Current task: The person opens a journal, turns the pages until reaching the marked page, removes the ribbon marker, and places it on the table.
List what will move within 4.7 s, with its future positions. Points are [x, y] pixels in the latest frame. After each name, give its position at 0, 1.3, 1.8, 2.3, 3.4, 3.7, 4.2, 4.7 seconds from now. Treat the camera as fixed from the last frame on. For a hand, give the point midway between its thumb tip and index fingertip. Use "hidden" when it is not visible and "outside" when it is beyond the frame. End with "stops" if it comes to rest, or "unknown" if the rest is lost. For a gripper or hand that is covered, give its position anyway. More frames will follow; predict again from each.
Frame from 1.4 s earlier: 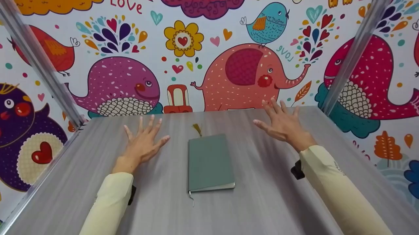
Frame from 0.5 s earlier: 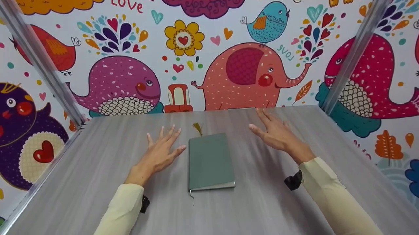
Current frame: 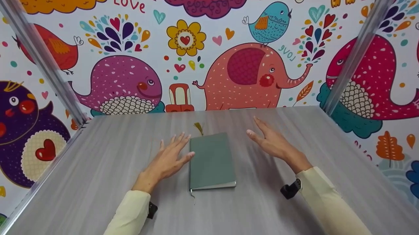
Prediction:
right hand: [250, 127] [237, 149] [234, 154] [233, 160] [231, 168] [231, 167] stops

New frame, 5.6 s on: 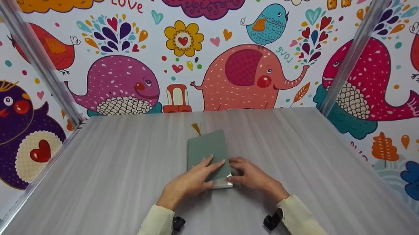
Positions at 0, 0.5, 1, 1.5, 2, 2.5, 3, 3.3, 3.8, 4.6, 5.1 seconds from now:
green journal: [209, 161] [207, 161] [208, 161] [207, 162] [204, 162] [194, 161] [191, 162] [189, 163] stops
left hand: [219, 175] [215, 168] [211, 165] [201, 164] [186, 162] [168, 163] [169, 168] [171, 172] [179, 172] [190, 172] [196, 173]

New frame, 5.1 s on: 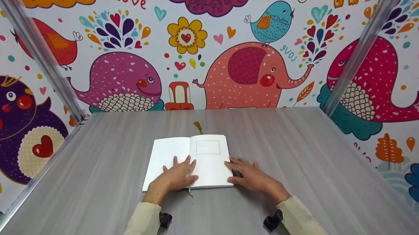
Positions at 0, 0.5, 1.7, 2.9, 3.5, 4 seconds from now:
left hand: [197, 171] [199, 174] [201, 180] stops

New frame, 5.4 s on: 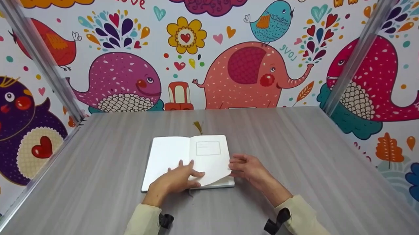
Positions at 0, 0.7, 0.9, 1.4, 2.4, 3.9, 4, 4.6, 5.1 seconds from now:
left hand: [202, 182] [198, 178] [195, 176] unknown
right hand: [231, 163] [227, 168] [227, 167] [227, 167] [224, 162] [188, 169] [186, 172] [182, 183] [183, 188]

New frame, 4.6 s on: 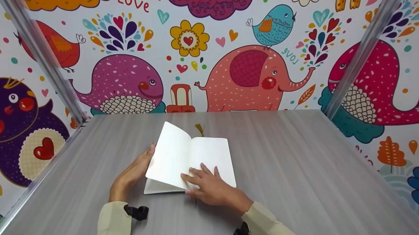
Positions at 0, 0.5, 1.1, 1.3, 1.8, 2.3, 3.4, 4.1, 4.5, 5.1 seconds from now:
left hand: [154, 148] [158, 152] [158, 165] [160, 165] [169, 170] [176, 170] unknown

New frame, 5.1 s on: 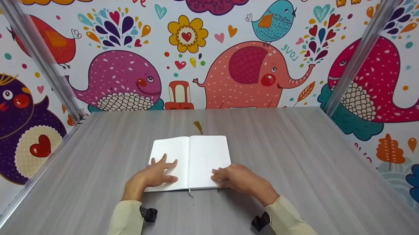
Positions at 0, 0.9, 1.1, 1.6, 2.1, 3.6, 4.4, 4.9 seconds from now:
right hand: [215, 185] [214, 185] [214, 185] [214, 183] [214, 181] [220, 177] [224, 156] [227, 153]

